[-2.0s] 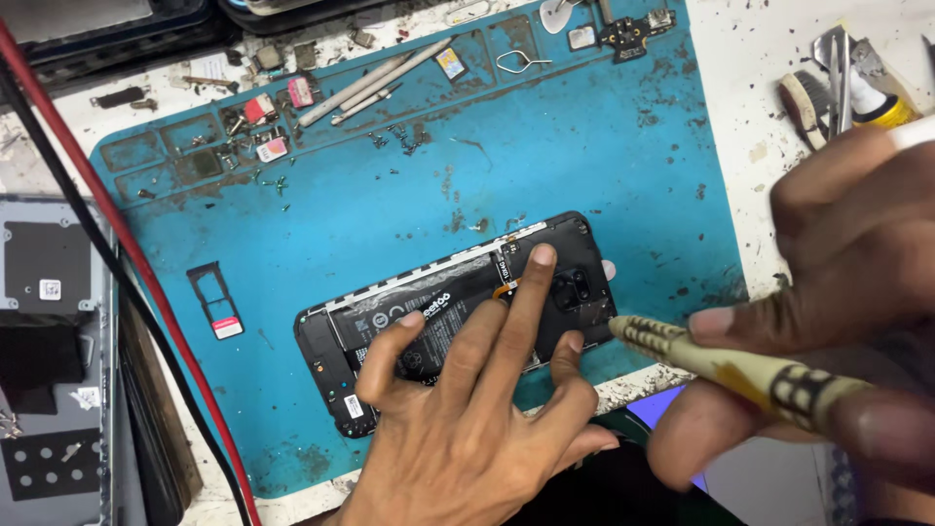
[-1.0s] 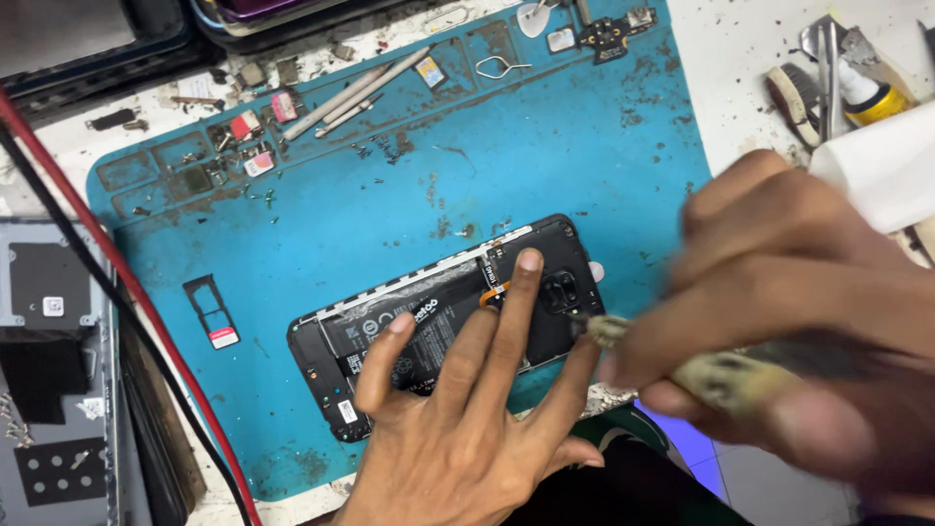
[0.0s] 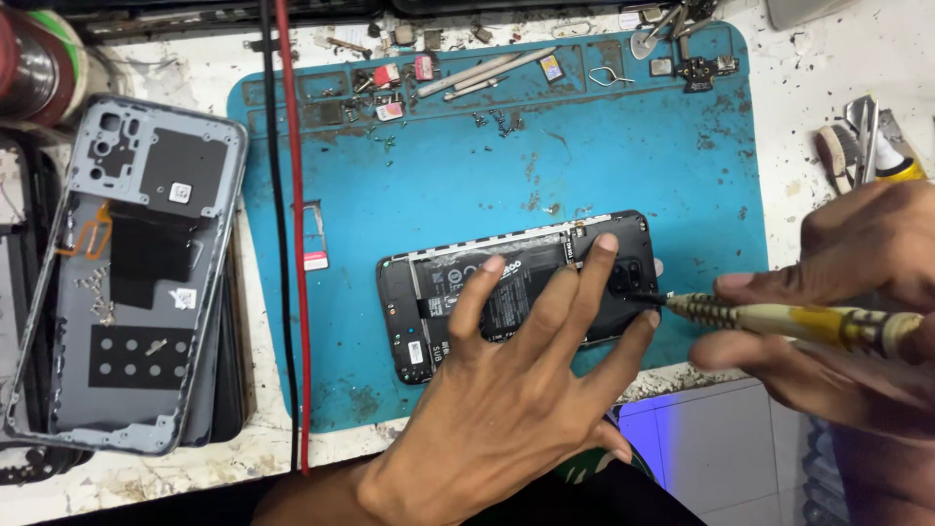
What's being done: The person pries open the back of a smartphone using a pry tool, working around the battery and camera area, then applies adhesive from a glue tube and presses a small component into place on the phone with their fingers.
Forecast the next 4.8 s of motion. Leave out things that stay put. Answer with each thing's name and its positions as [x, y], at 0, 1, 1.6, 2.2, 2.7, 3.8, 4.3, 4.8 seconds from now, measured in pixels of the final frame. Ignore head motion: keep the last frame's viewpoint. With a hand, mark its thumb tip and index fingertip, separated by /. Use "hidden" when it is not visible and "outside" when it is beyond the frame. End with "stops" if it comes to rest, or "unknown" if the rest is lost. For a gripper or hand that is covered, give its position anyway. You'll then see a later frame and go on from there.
cream-handled precision screwdriver with yellow tape: [774, 319] [584, 88] [812, 244] [814, 275] [827, 323] [804, 183] [800, 201] [771, 244]
left hand: [630, 461]/[642, 318] [541, 418]/[500, 383] [574, 347]/[557, 312] [567, 345]/[582, 307] [567, 348]/[577, 323] [599, 364]/[562, 331] [604, 358]/[581, 294] [611, 411]/[571, 339]
right hand: [698, 341]/[727, 267] [550, 125]/[559, 70] [766, 266]/[760, 232] [759, 295]/[855, 203] [725, 345]/[839, 272] [725, 232]/[743, 173] [709, 224]/[714, 178] [686, 272]/[689, 226]

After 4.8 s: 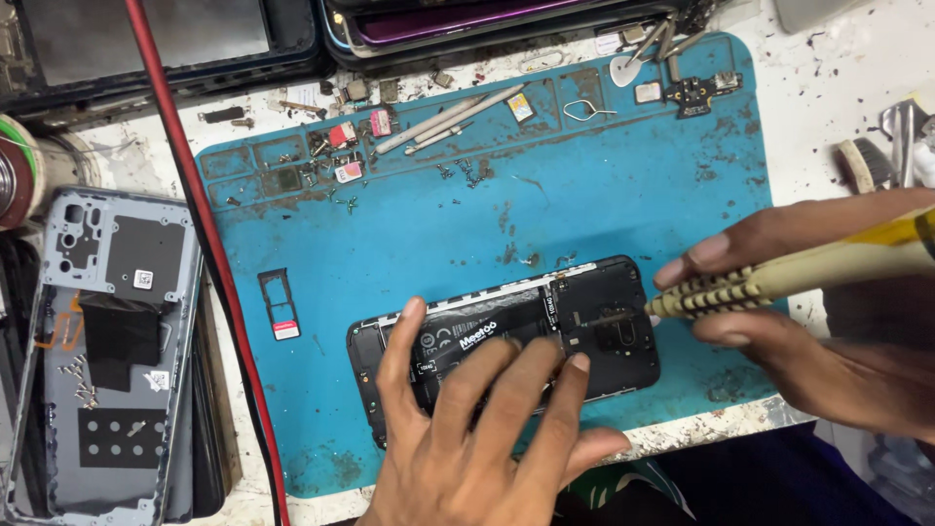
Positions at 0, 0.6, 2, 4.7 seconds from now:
cream-handled precision screwdriver with yellow tape: [796, 272] [791, 350] [739, 348] hidden
left hand: [618, 455]/[572, 378] [643, 487]/[573, 403] [653, 500]/[568, 408] [569, 419]/[524, 311]
right hand: [699, 301]/[701, 251] [709, 364]/[719, 316] [673, 359]/[648, 286] [522, 302]/[499, 234]

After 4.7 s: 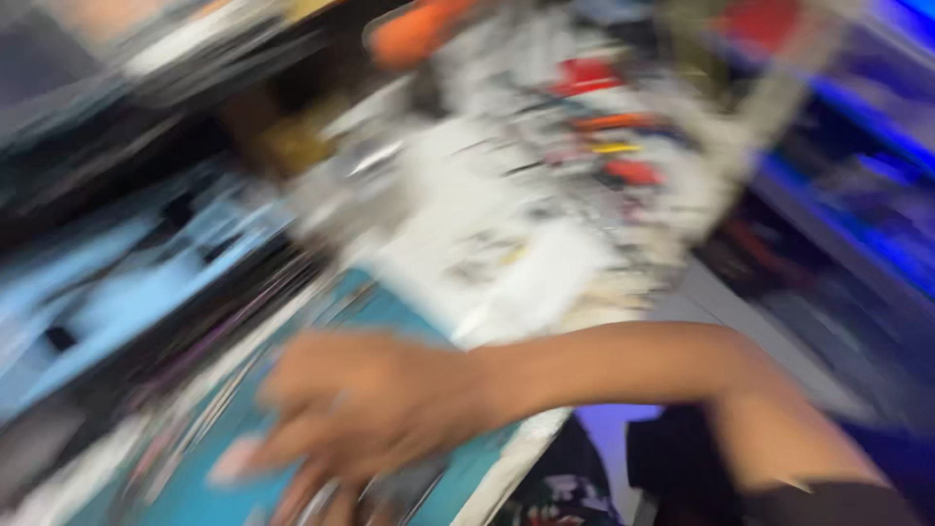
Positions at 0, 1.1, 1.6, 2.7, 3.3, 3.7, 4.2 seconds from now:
cream-handled precision screwdriver with yellow tape: hidden [186, 377] [397, 371] [528, 426] [510, 405] [532, 407] [578, 396]
left hand: outside/[376, 477] [509, 523]/[413, 469] [382, 515]/[327, 519] outside outside outside/[339, 518] outside/[428, 498]
right hand: [306, 479]/[244, 455] [225, 383]/[168, 347] [388, 390]/[334, 376] [519, 454]/[462, 448] [483, 459]/[439, 435] [513, 451]/[465, 429] [563, 423]/[519, 399]

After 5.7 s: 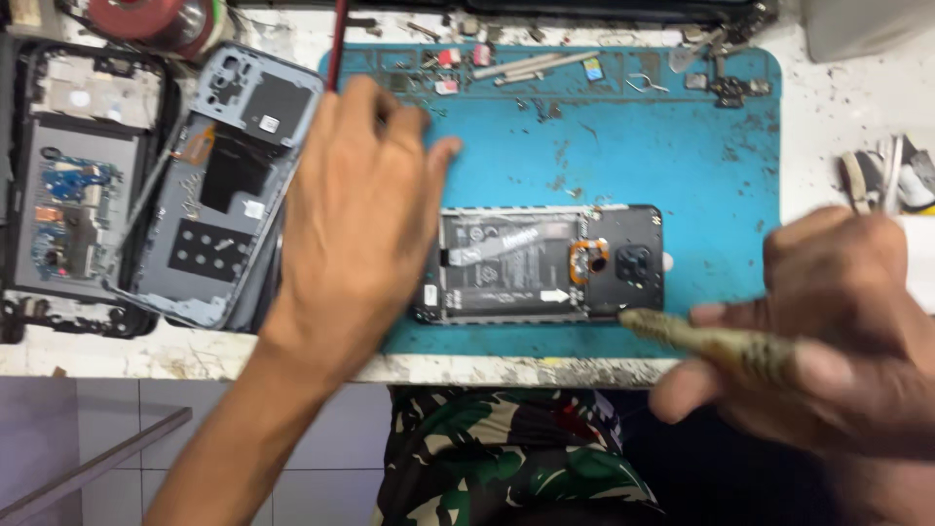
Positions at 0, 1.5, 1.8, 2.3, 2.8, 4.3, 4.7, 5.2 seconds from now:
cream-handled precision screwdriver with yellow tape: [709, 343] [876, 222] [914, 285] [791, 463] [795, 466] [855, 264] [845, 336] [835, 363]
left hand: [449, 152]/[419, 131] [453, 155]/[426, 121] [526, 271]/[507, 249] [588, 369]/[520, 349] [588, 376]/[525, 365] [651, 427]/[633, 318] [637, 380]/[637, 312] [629, 339]/[629, 316]
right hand: [679, 369]/[725, 344] [782, 243]/[819, 219] [879, 249]/[868, 219] [794, 428]/[703, 419] [753, 429]/[688, 408] [777, 281]/[798, 233] [777, 311]/[744, 293] [796, 344]/[748, 323]

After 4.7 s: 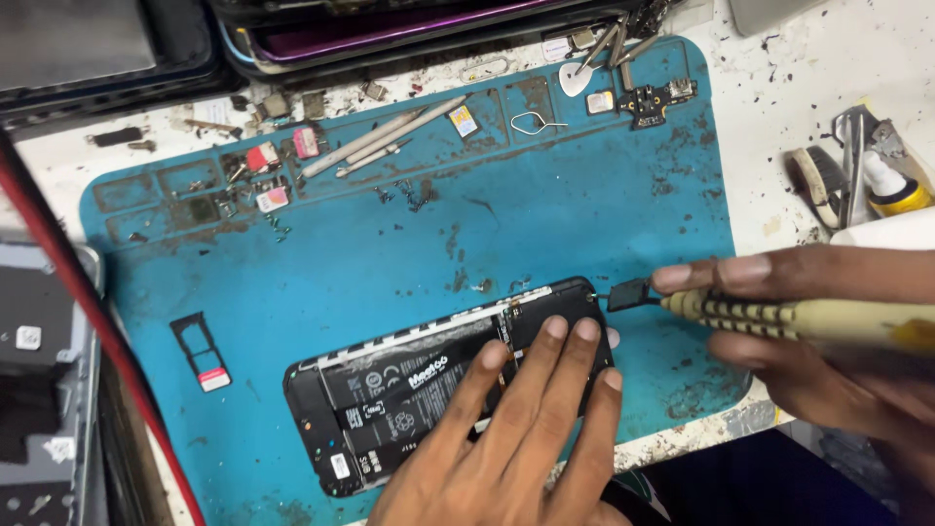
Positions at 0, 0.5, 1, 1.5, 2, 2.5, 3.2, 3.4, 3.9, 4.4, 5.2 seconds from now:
cream-handled precision screwdriver with yellow tape: [818, 321] [814, 362] [785, 368] [756, 258] [728, 237] [692, 278] [706, 264] [656, 210] [828, 449] [823, 445] [780, 325]
left hand: [613, 460]/[597, 375] [595, 406]/[589, 382] [605, 431]/[589, 399] [652, 519]/[589, 386] [503, 436]/[481, 352] [291, 256]/[260, 250] [324, 350]/[280, 364] [469, 426]/[426, 455] [582, 471]/[520, 444] [570, 456]/[505, 429] [564, 415]/[516, 348]
right hand: [743, 304]/[705, 282] [770, 344]/[716, 324] [709, 370]/[694, 291] [731, 301]/[712, 266] [769, 275]/[715, 282] [672, 281]/[661, 206] [707, 277]/[663, 217] [676, 289]/[654, 225] [772, 483]/[710, 413] [736, 477]/[696, 405] [689, 344]/[657, 291]

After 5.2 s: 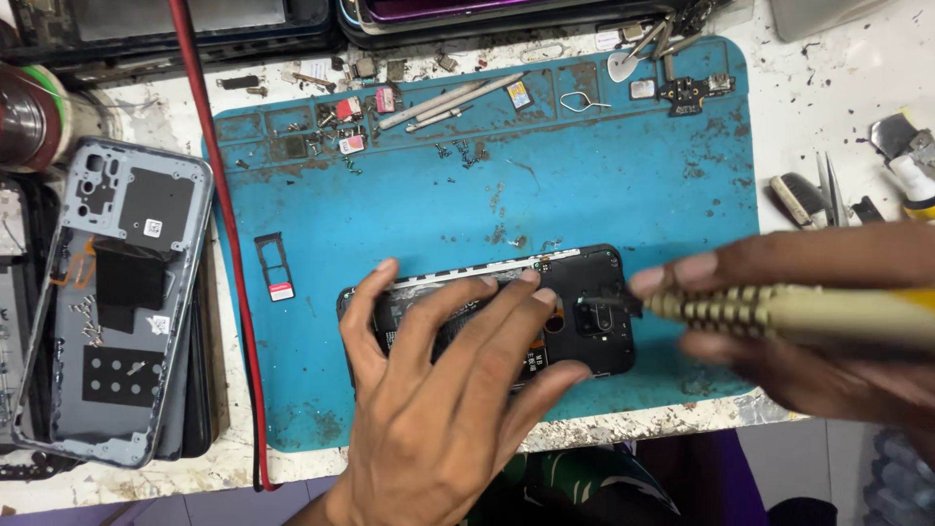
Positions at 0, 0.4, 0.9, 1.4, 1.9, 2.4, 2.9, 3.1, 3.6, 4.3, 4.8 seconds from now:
cream-handled precision screwdriver with yellow tape: [796, 313] [755, 291] [738, 332] [664, 361] [611, 352] [601, 381] [606, 350] [627, 357] [836, 165] [427, 56] [667, 158]
left hand: [576, 375]/[538, 298] [573, 408]/[554, 351] [571, 411]/[543, 358] [573, 397]/[542, 347] [568, 406]/[534, 360] [575, 405]/[540, 360] [573, 411]/[538, 359] [574, 413]/[539, 359] [585, 448]/[578, 356] [603, 466]/[553, 340] [451, 337]/[406, 308]
right hand: [706, 328]/[678, 273] [676, 322]/[665, 271] [676, 366]/[653, 285] [586, 404]/[534, 318] [651, 437]/[632, 381] [590, 389]/[572, 352] [581, 377]/[550, 353] [622, 365]/[602, 348] [721, 219]/[719, 153] [454, 92]/outside [602, 193]/[596, 139]

